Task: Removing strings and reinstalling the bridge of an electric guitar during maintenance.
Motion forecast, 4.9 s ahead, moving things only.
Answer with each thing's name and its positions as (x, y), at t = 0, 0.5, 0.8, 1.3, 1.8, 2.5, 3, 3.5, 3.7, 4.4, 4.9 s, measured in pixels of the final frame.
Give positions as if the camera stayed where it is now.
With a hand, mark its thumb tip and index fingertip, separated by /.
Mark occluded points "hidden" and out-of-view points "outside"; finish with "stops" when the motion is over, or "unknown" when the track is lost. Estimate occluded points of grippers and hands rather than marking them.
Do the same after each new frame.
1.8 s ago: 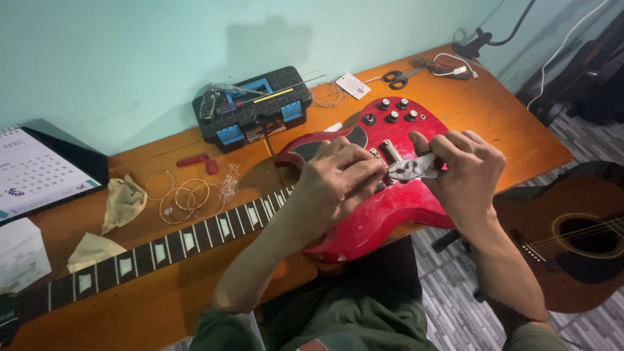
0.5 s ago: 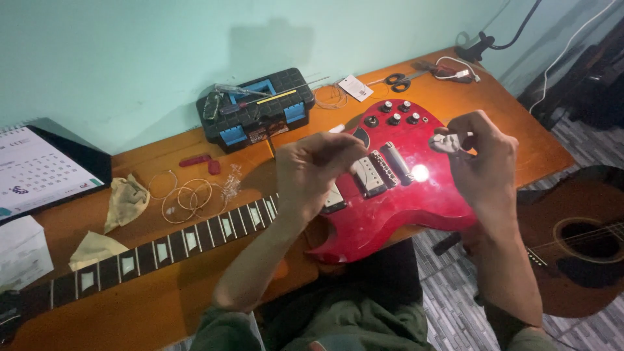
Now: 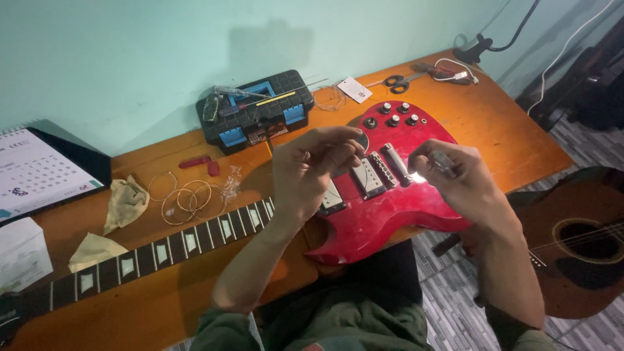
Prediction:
metal cutting pliers: (441, 161) (439, 163) (436, 167) (369, 112) (285, 78) (279, 85) stops
thin loose guitar string: (365, 156) (367, 146) (379, 151) hidden hidden hidden (320, 140) (333, 154) (343, 149) (350, 147) (354, 144)
left hand: (353, 149)/(356, 135) (357, 149)/(361, 133) (374, 162)/(374, 142) (266, 119)/(261, 103) (213, 119)/(205, 105) (268, 129)/(277, 104) (321, 142)/(311, 95) (326, 152)/(299, 85) (327, 147)/(312, 109) (328, 134)/(340, 136) (335, 132)/(346, 139)
right hand: (411, 165)/(407, 175) (400, 157)/(399, 156) (396, 155)/(387, 148) (378, 129)/(375, 120) (292, 79)/(287, 67) (329, 55)/(308, 57) (348, 140)/(359, 119) (353, 159)/(347, 147) (368, 147)/(363, 136) (383, 128)/(373, 136) (391, 117)/(377, 128)

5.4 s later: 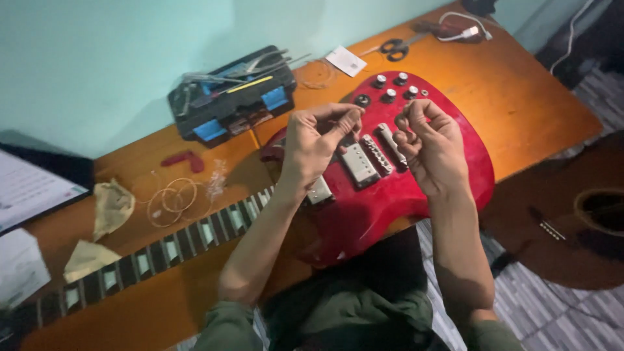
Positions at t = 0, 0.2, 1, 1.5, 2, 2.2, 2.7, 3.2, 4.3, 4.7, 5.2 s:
thin loose guitar string: (380, 115) (410, 128) (398, 174) (405, 160) (398, 134) (402, 138) (408, 135) (380, 133) (363, 135) (383, 140) (359, 123)
left hand: (361, 112)/(362, 112) (391, 126)/(391, 126) (379, 141)/(380, 148) (387, 143)/(391, 146) (384, 132)/(385, 133) (386, 137)/(388, 141) (399, 143)/(406, 134) (372, 130)/(369, 159) (347, 131)/(357, 128) (356, 124)/(352, 121) (349, 132)/(366, 145)
right hand: (415, 104)/(407, 113) (447, 106)/(436, 115) (421, 132)/(422, 141) (440, 126)/(435, 132) (420, 152)/(416, 160) (432, 143)/(425, 150) (428, 128)/(423, 130) (394, 129)/(401, 116) (372, 135)/(374, 134) (366, 138)/(368, 139) (376, 129)/(368, 105)

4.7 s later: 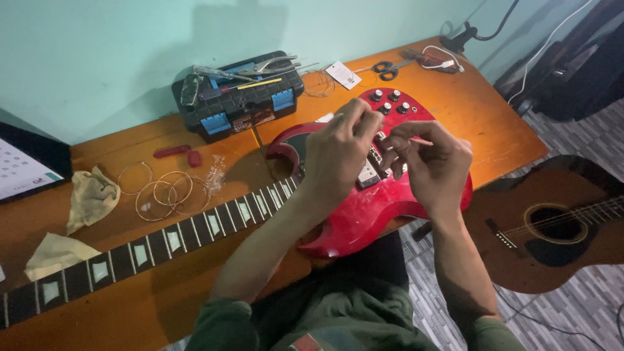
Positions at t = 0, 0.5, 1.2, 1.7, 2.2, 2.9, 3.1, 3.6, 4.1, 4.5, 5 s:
thin loose guitar string: (405, 138) (388, 121) (253, 158) (211, 206) (161, 179) hidden hidden hidden hidden hidden hidden
left hand: (377, 124)/(374, 122) (381, 128)/(394, 141) (251, 165)/(244, 163) (187, 191)/(206, 183) (143, 297)/(153, 278) (87, 326)/outside outside outside outside outside outside
right hand: (393, 135)/(395, 135) (398, 129)/(399, 106) (242, 132)/(226, 121) (224, 200)/(243, 205) (161, 176)/(160, 172) (239, 249)/(213, 197) (254, 222)/(229, 199) (248, 222)/(222, 193) (267, 202)/(223, 190) (264, 201)/(225, 185) (268, 211)/(241, 197)

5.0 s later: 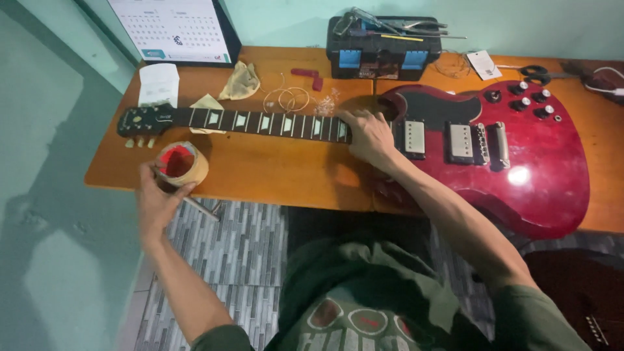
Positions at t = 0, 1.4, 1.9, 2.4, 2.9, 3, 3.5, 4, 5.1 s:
bunch of coiled guitar strings: (289, 99) (304, 100) (293, 91) (292, 88) (293, 92) (288, 85) (318, 84) (315, 83) (295, 53)
right hand: (359, 145)/(343, 124) (298, 90)/(299, 89) (293, 74)/(288, 70) (290, 72)/(300, 74) (295, 84)/(306, 84) (289, 78)/(293, 75) (302, 79)/(307, 76) (297, 109)/(286, 99) (289, 94)/(280, 78)

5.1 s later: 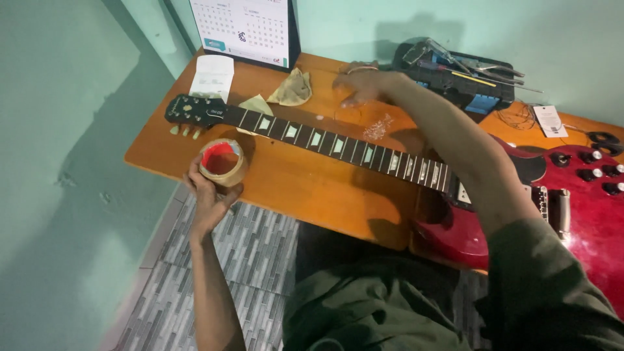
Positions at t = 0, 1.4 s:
bunch of coiled guitar strings: (361, 70) (386, 88)
roll of brown tape with red core: (223, 162) (245, 169)
left hand: (243, 188)/(209, 158) (385, 177)/(391, 162)
right hand: (343, 109)/(336, 90) (481, 212)/(480, 204)

